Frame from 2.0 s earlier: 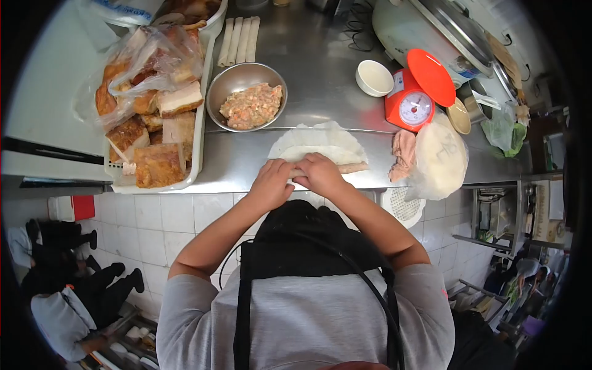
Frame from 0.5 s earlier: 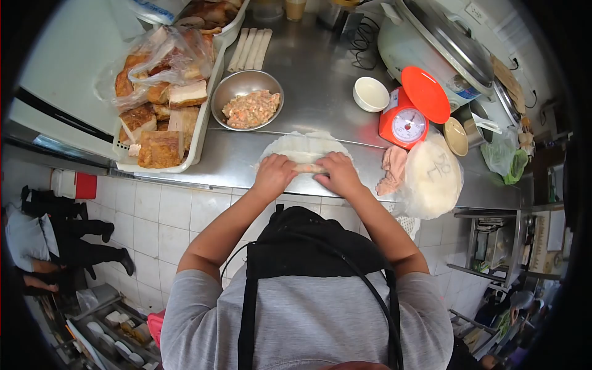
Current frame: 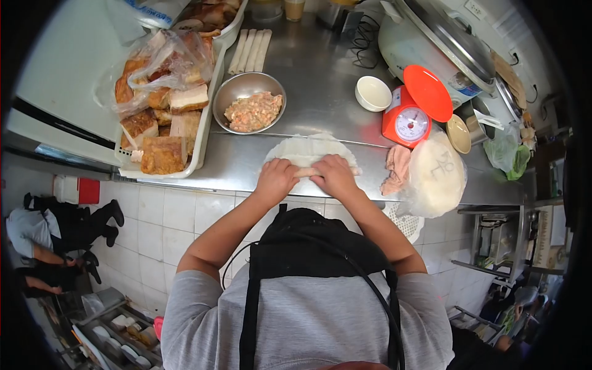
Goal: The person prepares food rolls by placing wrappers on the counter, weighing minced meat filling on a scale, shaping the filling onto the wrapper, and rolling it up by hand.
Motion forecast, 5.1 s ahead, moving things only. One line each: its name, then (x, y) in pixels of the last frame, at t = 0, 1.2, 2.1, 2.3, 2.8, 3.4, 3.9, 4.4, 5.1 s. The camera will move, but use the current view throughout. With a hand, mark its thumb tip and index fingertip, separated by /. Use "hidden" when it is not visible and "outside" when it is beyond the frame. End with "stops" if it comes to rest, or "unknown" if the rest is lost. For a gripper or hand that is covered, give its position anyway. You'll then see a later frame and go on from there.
filled spring roll: (308, 169) (304, 164) (306, 161) (304, 156) (300, 156) (288, 161) (302, 164) stops
left hand: (296, 181)/(297, 170) (298, 172)/(300, 160) (279, 165)/(278, 157) (279, 158)/(274, 154) (296, 164)/(299, 154) (268, 167)/(264, 151) (313, 176)/(318, 163) stops
right hand: (315, 179)/(315, 167) (310, 169)/(309, 160) (333, 168)/(330, 160) (332, 158)/(328, 150) (314, 163)/(311, 153) (316, 174)/(314, 162) (361, 113)/(373, 95) (341, 157)/(328, 156) (348, 159)/(329, 162)

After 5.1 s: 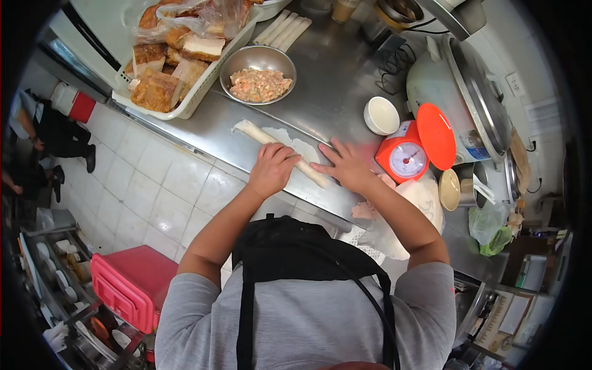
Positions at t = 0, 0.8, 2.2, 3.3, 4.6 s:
filled spring roll: (283, 153) (283, 152) (279, 149) (293, 144) (307, 173)
left hand: (290, 166)/(299, 156) (260, 149)/(263, 133) (253, 142)/(253, 126) (277, 135)/(278, 129) (288, 167)/(295, 157)
right hand: (331, 167)/(312, 163) (375, 123)/(369, 112) (290, 138)/(272, 132) (304, 159)/(304, 153) (317, 191)/(321, 180)

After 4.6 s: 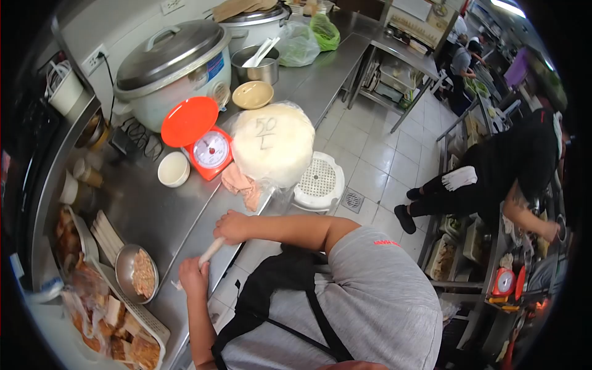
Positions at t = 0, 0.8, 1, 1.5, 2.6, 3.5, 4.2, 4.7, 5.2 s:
filled spring roll: (212, 250) (161, 209) (166, 204) (165, 216) (161, 233) (167, 239) (153, 220) (175, 242) (173, 255)
left hand: (206, 265)/(198, 258) (184, 196)/(177, 185) (176, 194)/(169, 192) (175, 201)/(166, 196) (170, 226)/(160, 222) (174, 222)/(172, 215) (113, 290)/(110, 246) (180, 232)/(175, 220) (190, 251)/(191, 246)
right hand: (229, 242)/(220, 237) (168, 214)/(150, 198) (187, 186)/(170, 179) (179, 206)/(157, 210) (167, 240)/(158, 227) (181, 253)/(162, 231) (192, 173)/(181, 164) (177, 231)/(157, 217) (181, 241)/(164, 245)

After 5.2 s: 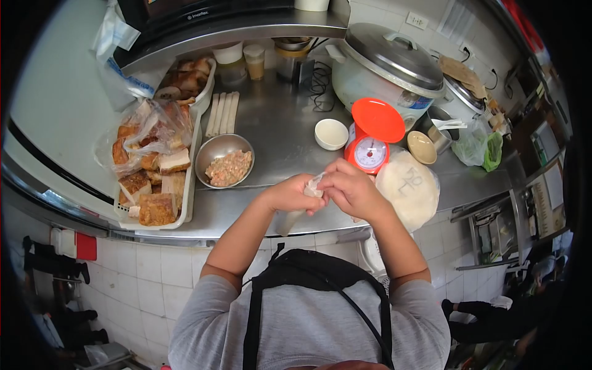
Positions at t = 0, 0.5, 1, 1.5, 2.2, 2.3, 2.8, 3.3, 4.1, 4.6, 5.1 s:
filled spring roll: (309, 192) (304, 172) (304, 173) (296, 177) (297, 175) (299, 170) (302, 161) (316, 166) (336, 177) (350, 171) (346, 178)
left hand: (323, 204)/(326, 201) (316, 185)/(316, 177) (317, 184)/(317, 177) (318, 190)/(317, 183) (320, 187)/(315, 182) (322, 181)/(319, 176) (324, 171)/(322, 164) (326, 175)/(323, 164) (310, 140)/(322, 147) (304, 157)/(321, 141) (326, 163)/(322, 158)
right hand: (329, 191)/(318, 181) (324, 188)/(321, 177) (313, 175)/(317, 168) (314, 182)/(314, 176) (320, 188)/(304, 176) (316, 189)/(309, 168) (325, 185)/(325, 172) (322, 174)/(325, 168) (323, 198)/(319, 163) (327, 197)/(326, 177) (324, 198)/(331, 174)

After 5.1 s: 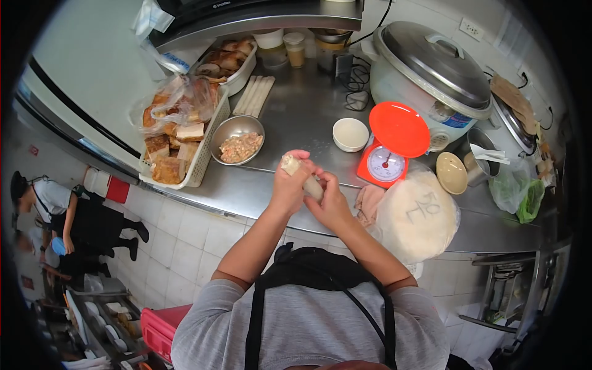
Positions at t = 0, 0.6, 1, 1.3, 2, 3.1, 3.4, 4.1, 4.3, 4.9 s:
filled spring roll: (307, 181) (291, 160) (272, 94) (274, 101) (272, 100) stops
thin round white wrapper: hidden hidden hidden hidden hidden hidden hidden (202, 171) (169, 164) (155, 154)
left hand: (308, 162)/(306, 156) (236, 137)/(243, 134) (154, 154)/(164, 144) (142, 155)/(154, 147) (144, 149)/(156, 145) (150, 149)/(164, 137) (178, 149)/(191, 137) (177, 167)/(181, 128) (155, 158)/(184, 144) (137, 150)/(144, 142)
right hand: (306, 198)/(320, 175) (283, 161)/(285, 147) (267, 90)/(271, 85) (271, 100)/(278, 94) (272, 86)/(280, 74) (369, 168)/(376, 163) (379, 209)/(396, 203) (217, 152)/(215, 152) (170, 128)/(169, 130) (208, 106)/(211, 103)

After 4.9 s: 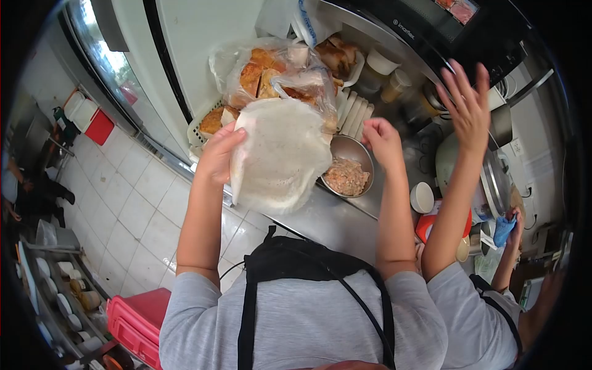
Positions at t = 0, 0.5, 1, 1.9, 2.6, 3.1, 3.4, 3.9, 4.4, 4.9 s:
thin round white wrapper: (279, 155) (263, 160) (269, 161) (270, 165) (270, 164) (269, 166) (270, 167) (270, 168) (366, 211) (374, 255)
black microwave door: (435, 22) (435, 22) (435, 22) (435, 22) (435, 22) (435, 22) (442, 5) (433, 0) (481, 35) hidden
left hand: (245, 132)/(255, 121) (224, 143)/(229, 131) (220, 151)/(224, 142) (218, 149)/(223, 142) (221, 151)/(225, 143) (219, 152)/(223, 144) (220, 152)/(224, 144) (221, 150)/(225, 144) (353, 225)/(361, 213) (375, 230)/(371, 223)
right hand: (364, 128)/(364, 123) (315, 162)/(327, 148) (319, 150)/(322, 148) (322, 154)/(325, 152) (364, 102)/(371, 88) (406, 63)/(414, 60) (450, 41)/(449, 53) (451, 27)/(449, 43) (373, 220)/(383, 164) (396, 254)/(392, 248)

